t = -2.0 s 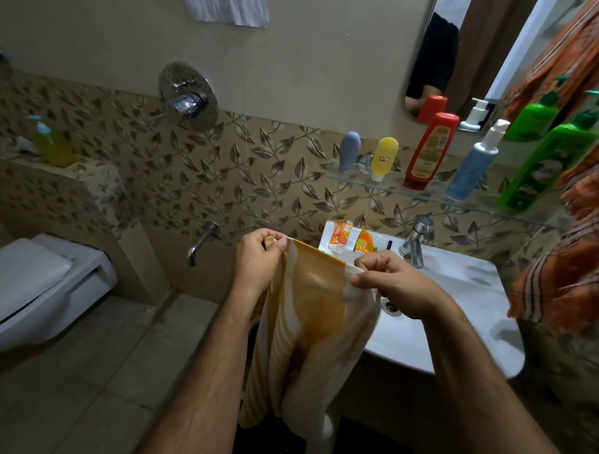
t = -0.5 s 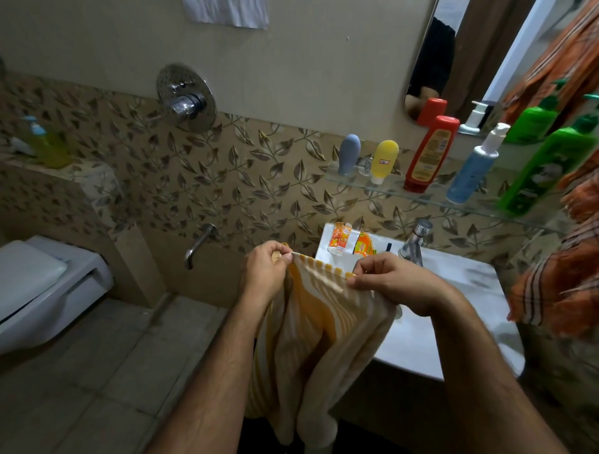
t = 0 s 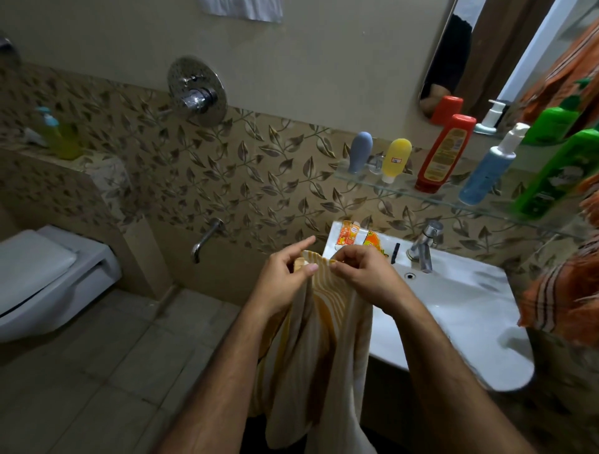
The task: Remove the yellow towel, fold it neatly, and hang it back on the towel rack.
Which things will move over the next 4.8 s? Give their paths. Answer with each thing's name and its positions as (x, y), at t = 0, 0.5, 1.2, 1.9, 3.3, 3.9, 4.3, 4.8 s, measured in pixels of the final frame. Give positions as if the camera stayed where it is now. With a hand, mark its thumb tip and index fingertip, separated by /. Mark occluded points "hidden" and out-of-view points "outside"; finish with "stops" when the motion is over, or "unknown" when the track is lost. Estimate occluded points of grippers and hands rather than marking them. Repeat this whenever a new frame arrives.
yellow and white striped towel: (315, 351) (312, 342) (326, 347) (313, 355) (336, 343) (336, 351) (358, 339) (365, 354)
left hand: (315, 266)/(314, 235) (314, 254)/(318, 253) (300, 252)/(304, 248) (324, 257)/(328, 258) (315, 257)/(318, 256) (337, 264)/(339, 261) (329, 256)/(332, 247) (373, 265)/(375, 266)
right hand: (329, 264)/(329, 272) (331, 269)/(342, 283) (348, 265)/(360, 281) (332, 290)/(345, 298) (363, 266)/(365, 276) (351, 267)/(356, 278) (388, 263)/(390, 273) (377, 267)/(385, 278)

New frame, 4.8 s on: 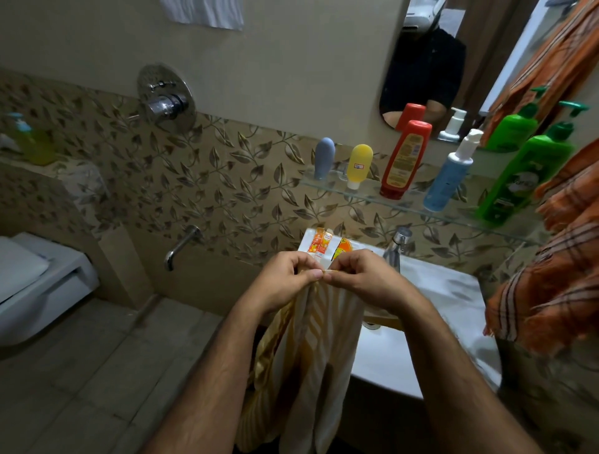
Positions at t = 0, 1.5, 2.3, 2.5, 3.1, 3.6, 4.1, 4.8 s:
yellow and white striped towel: (304, 365) (235, 366) (178, 384) (180, 380) (153, 355) (150, 346) (166, 346) (189, 351)
left hand: (320, 271)/(322, 272) (245, 262)/(250, 260) (201, 263)/(218, 269) (201, 266)/(209, 264) (184, 239)/(187, 239) (159, 203)/(168, 201) (138, 195)/(144, 187) (151, 242)/(152, 246)
right hand: (320, 272)/(329, 284) (256, 272)/(258, 277) (213, 264)/(219, 274) (204, 269)/(212, 276) (183, 292)/(178, 286) (195, 295)/(191, 299) (214, 281)/(218, 287) (222, 254)/(223, 265)

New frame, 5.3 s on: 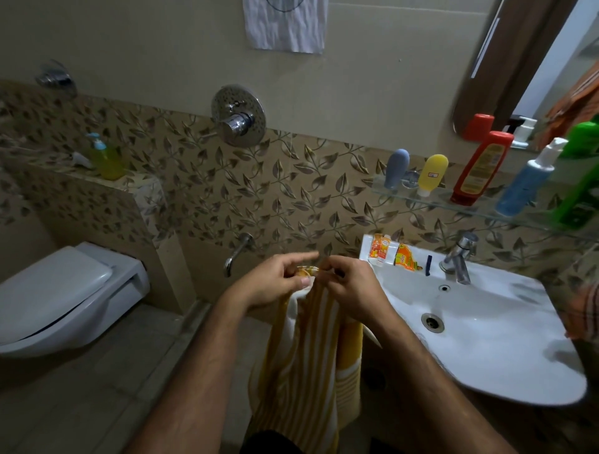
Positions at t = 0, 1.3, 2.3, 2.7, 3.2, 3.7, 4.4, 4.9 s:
yellow and white striped towel: (307, 365) (311, 335) (335, 387) (314, 363) (323, 364) (332, 365) (335, 376) (319, 360)
left hand: (315, 280)/(324, 252) (270, 219)/(273, 210) (329, 295)/(340, 284) (316, 270)/(326, 267) (283, 248)/(290, 244) (283, 260)/(288, 256) (332, 292)/(342, 280) (305, 261)/(311, 257)
right hand: (318, 274)/(319, 277) (332, 289)/(326, 295) (336, 287)/(336, 289) (336, 325)/(345, 325) (342, 308)/(345, 315) (360, 286)/(359, 290) (337, 284)/(337, 286) (350, 308)/(355, 311)

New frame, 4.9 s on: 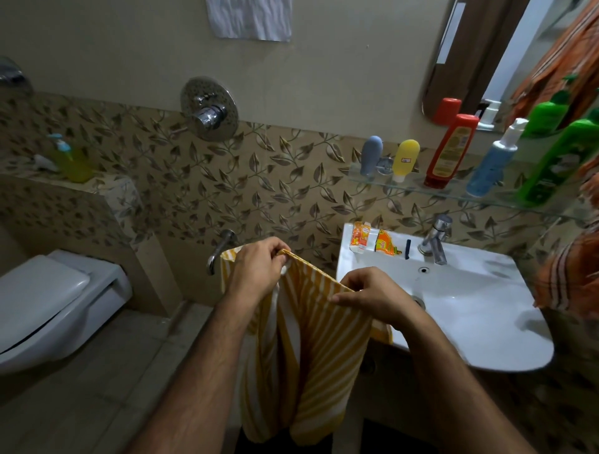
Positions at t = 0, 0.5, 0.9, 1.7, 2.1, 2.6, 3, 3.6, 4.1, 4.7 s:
yellow and white striped towel: (301, 348) (312, 345) (314, 349) (310, 363) (309, 343) (306, 325) (314, 337) (298, 331) (296, 310) (307, 352)
left hand: (283, 252)/(289, 248) (272, 255)/(277, 252) (271, 266)/(275, 256) (303, 273)/(310, 269) (291, 255)/(296, 252) (286, 251)/(290, 248) (278, 253)/(277, 242) (222, 248)/(219, 244) (268, 238)/(267, 234) (297, 254)/(295, 251)
right hand: (329, 296)/(334, 298) (342, 282)/(342, 284) (340, 280)/(342, 281) (330, 290)/(336, 295) (348, 282)/(347, 279) (345, 279)/(351, 284) (348, 262)/(342, 250) (378, 259)/(374, 251) (338, 269)/(332, 255) (302, 256)/(306, 259)

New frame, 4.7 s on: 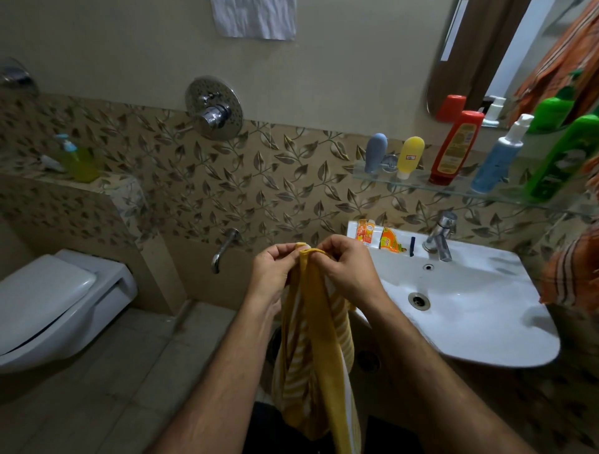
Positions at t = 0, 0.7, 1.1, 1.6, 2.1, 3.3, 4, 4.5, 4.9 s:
yellow and white striped towel: (315, 346) (301, 343) (295, 313) (280, 299) (282, 308) (288, 313) (294, 304) (303, 310) (310, 305)
left hand: (304, 250)/(303, 247) (307, 253)/(305, 245) (274, 226)/(273, 219) (251, 204)/(251, 201) (241, 208)/(243, 205) (173, 251)/(168, 245) (179, 228)/(178, 225) (198, 217)/(200, 214) (197, 210)/(202, 207)
right hand: (310, 252)/(314, 255) (305, 250)/(312, 255) (302, 276)/(313, 288) (339, 283)/(331, 300) (324, 319)/(322, 323) (359, 252)/(353, 239) (365, 209)/(356, 215) (351, 226)/(355, 230) (355, 226)/(359, 222)

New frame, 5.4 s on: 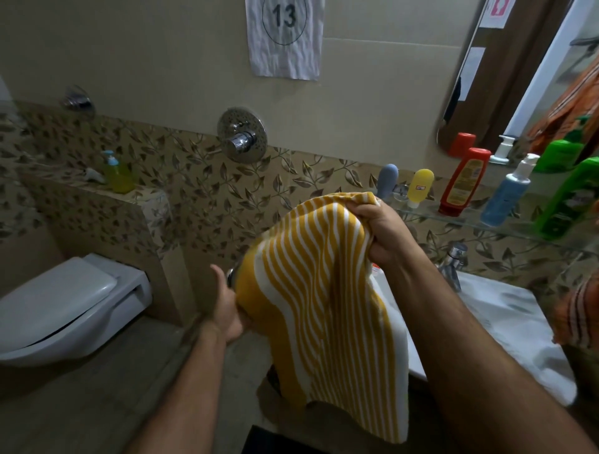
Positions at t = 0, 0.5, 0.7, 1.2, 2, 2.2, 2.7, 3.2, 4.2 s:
yellow and white striped towel: (326, 304) (311, 306) (299, 282) (289, 287) (279, 294) (280, 282) (317, 321) (312, 293) (291, 294)
left hand: (221, 258)/(261, 272) (263, 232)/(270, 239) (253, 205)/(268, 213) (239, 194)/(254, 203) (227, 203)/(242, 211) (192, 186)/(217, 197) (189, 256)/(243, 264) (244, 268)/(254, 264) (220, 234)/(223, 239)
right hand: (346, 208)/(343, 199) (368, 212)/(365, 210) (376, 213)/(369, 209) (357, 251)/(343, 258) (349, 269)/(337, 266) (360, 227)/(349, 227) (352, 216)/(341, 220) (372, 214)/(364, 219) (359, 238)/(353, 245)

